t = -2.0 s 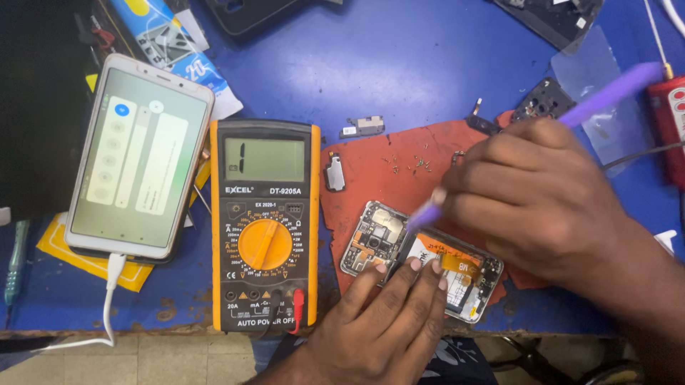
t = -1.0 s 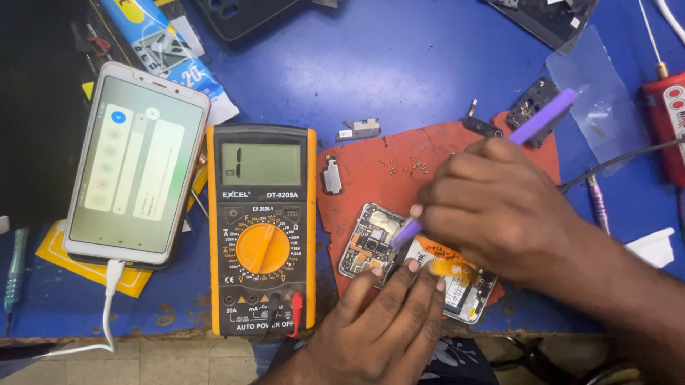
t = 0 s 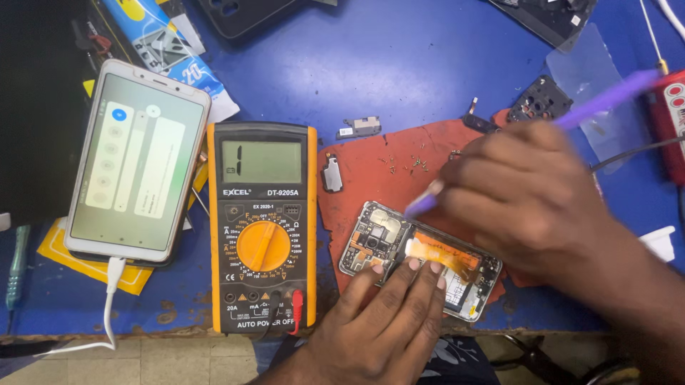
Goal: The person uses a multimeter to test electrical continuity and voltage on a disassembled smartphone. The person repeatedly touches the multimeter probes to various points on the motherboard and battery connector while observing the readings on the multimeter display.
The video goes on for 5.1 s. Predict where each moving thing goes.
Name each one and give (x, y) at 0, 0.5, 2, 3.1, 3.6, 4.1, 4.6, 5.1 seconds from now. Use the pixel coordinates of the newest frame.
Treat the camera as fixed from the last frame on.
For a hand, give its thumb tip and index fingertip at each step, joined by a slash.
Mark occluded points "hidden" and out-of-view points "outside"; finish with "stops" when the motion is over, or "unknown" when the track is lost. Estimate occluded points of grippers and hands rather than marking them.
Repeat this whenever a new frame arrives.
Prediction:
purple toothbrush: (548, 134) (543, 134) (640, 157) (601, 185) stops
red multimeter probe: hidden hidden hidden hidden hidden outside (376, 373) (378, 372)
left hand: (430, 316)/(433, 284) (429, 315)/(432, 285) (352, 374)/(351, 371) (244, 323)/(244, 321) (181, 359)/(200, 363) outside (377, 383)/outside outside
right hand: (444, 217)/(449, 201) (429, 217)/(432, 207) (584, 213)/(601, 178) (465, 320)/(483, 264) outside outside (428, 372)/(446, 370) (420, 378)/(433, 374)

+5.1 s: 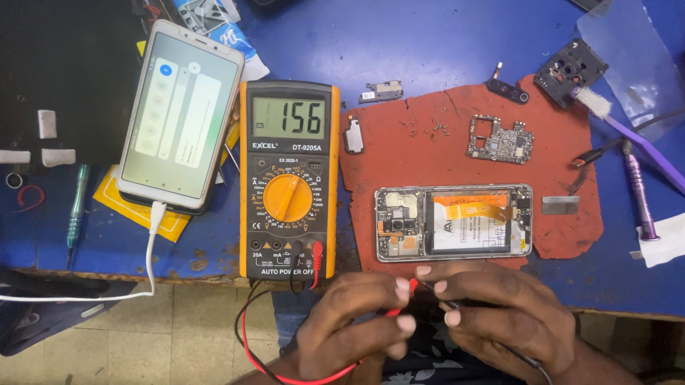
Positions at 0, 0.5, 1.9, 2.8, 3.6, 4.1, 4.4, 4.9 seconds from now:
purple toothbrush: (637, 140) (637, 140) (637, 140) (637, 140) (654, 181) (640, 205) (632, 186) (632, 186)
black multimeter probe: (482, 329) (505, 270) (475, 252) (526, 280) (649, 270) (645, 277) (648, 292) (485, 273)
black USB charging cable: (589, 158) (589, 158) (589, 158) (589, 158) (602, 203) (575, 224) (582, 207) (582, 207)
left hand: (404, 324)/(406, 317) (406, 285)/(405, 274) (402, 282)/(400, 269) (404, 283)/(406, 271) (406, 287)/(410, 275) (413, 285)/(418, 274) (414, 287)/(419, 274) (408, 285)/(415, 273)
right hand: (438, 322)/(452, 312) (466, 258)/(485, 252) (448, 232)/(463, 226) (494, 339)/(506, 333) (606, 209)/(628, 194) (589, 233)/(601, 209) (571, 240)/(588, 221) (470, 262)/(486, 236)

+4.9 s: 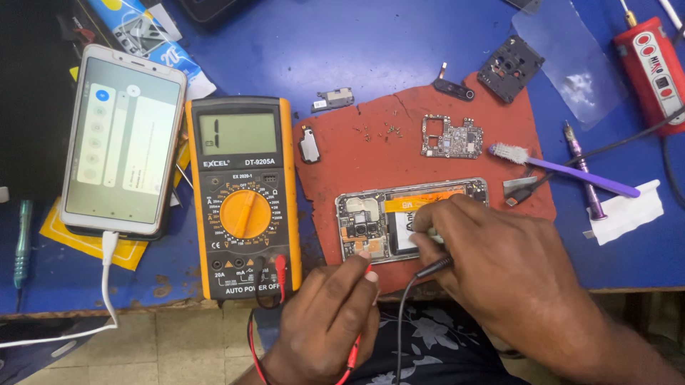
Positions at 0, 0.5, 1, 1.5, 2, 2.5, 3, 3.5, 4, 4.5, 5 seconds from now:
black multimeter probe: (437, 265) (429, 265) (428, 264) (420, 268) (439, 265) (439, 267) (587, 261) (561, 265) (585, 248) (593, 214) outside
right hand: (423, 256)/(434, 230) (425, 263)/(431, 232) (418, 248)/(429, 230) (419, 254)/(417, 224) (401, 233)/(407, 214) (407, 236)/(404, 214) (523, 227)/(522, 218) (515, 236)/(516, 232) (534, 223)/(535, 227) (560, 204)/(547, 200) outside

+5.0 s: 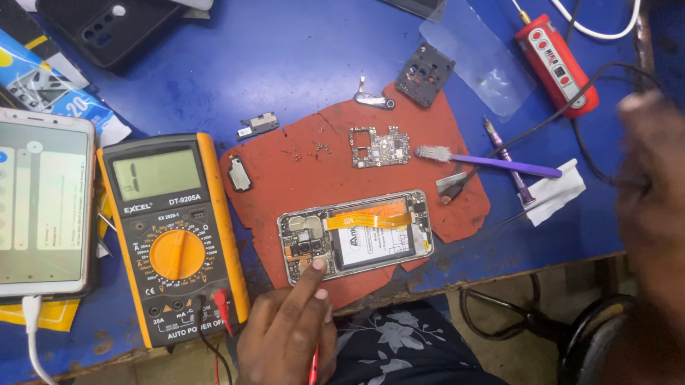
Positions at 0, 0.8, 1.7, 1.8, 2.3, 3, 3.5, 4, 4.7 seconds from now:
red multimeter probe: (317, 351) (314, 359) (312, 357) (312, 357) hidden hidden hidden hidden (301, 350)
black multimeter probe: (632, 187) (450, 294) (391, 271) (394, 270) (400, 270) (378, 279) (362, 290) (367, 303) (465, 276)
left hand: (325, 302)/(317, 291) (325, 324)/(316, 305) (320, 318)/(315, 313) (321, 319)/(316, 311) (323, 318)/(318, 311) (323, 320)/(317, 311) (321, 327)/(316, 310) (321, 322)/(313, 312) (306, 324)/(306, 310)
right hand: (632, 150)/(629, 128) (396, 259)/(382, 232) (360, 240)/(329, 217) (355, 235)/(331, 216) (363, 234)/(336, 216) (370, 253)/(324, 222) (360, 266)/(326, 229) (366, 278)/(337, 246) (432, 259)/(428, 258)

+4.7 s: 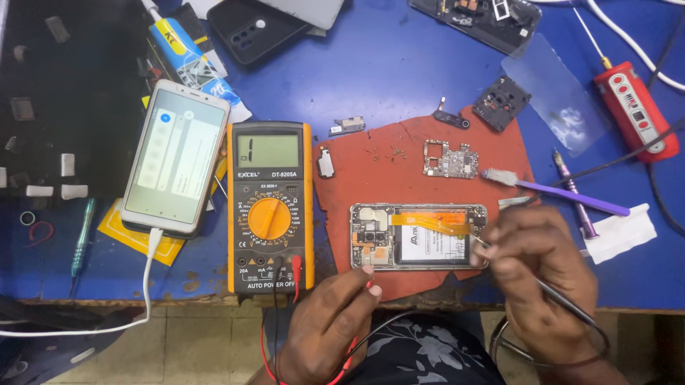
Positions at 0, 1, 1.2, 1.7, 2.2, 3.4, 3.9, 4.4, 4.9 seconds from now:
purple toothbrush: (555, 191) (555, 191) (555, 191) (555, 191) (555, 191) (545, 183) (560, 211) (571, 216) (577, 211)
red multimeter probe: (361, 321) (371, 288) (372, 288) (367, 292) (367, 294) (367, 304) (364, 309) (357, 302) (354, 300)
black multimeter probe: (530, 280) (435, 257) (436, 257) (434, 260) (435, 262) (553, 243) (562, 272) stops
black USB charging cable: (521, 205) (521, 205) (521, 205) (521, 205) (521, 205) (511, 208) (509, 229) (514, 234) (515, 232)
left hand: (365, 302)/(371, 285) (376, 280)/(369, 272) (375, 286)/(369, 273) (375, 286)/(366, 275) (375, 290)/(368, 273) (378, 289)/(374, 274) (378, 290)/(376, 277) (370, 285)/(363, 278) (364, 283)/(357, 278)
right hand: (498, 260)/(493, 258) (408, 245)/(414, 230) (408, 245)/(414, 230) (406, 245)/(410, 232) (404, 245)/(413, 233) (526, 221)/(520, 198) (526, 245)/(522, 223) (527, 253)/(523, 240) (517, 249)/(527, 233)

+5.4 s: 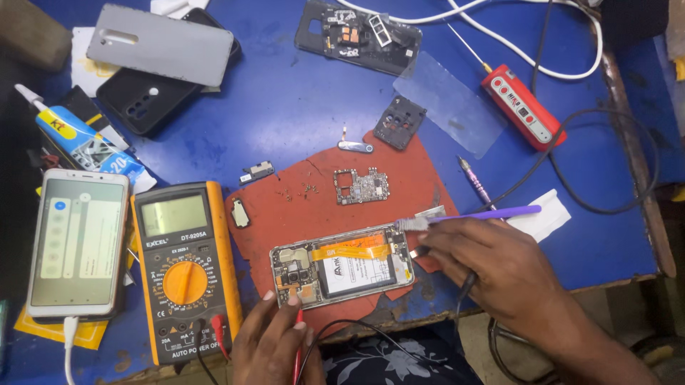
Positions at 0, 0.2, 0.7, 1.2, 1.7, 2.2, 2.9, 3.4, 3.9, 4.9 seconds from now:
purple toothbrush: (471, 218) (472, 218) (476, 218) (442, 214) (442, 215) (445, 222) stops
red multimeter probe: (299, 348) (298, 349) (300, 350) (300, 350) (299, 351) (306, 337) (295, 373) hidden hidden hidden
black multimeter probe: (469, 282) (464, 281) (446, 282) (443, 283) (442, 284) (487, 318) (372, 283) (354, 287) stops
right hand: (431, 259)/(428, 240) (433, 261)/(431, 241) (426, 266)/(433, 248) (423, 263)/(425, 241) (419, 260)/(422, 241) (491, 322)/(435, 288) (351, 278)/(351, 265) (336, 281)/(334, 267) (332, 279)/(335, 265) (328, 281)/(331, 267)

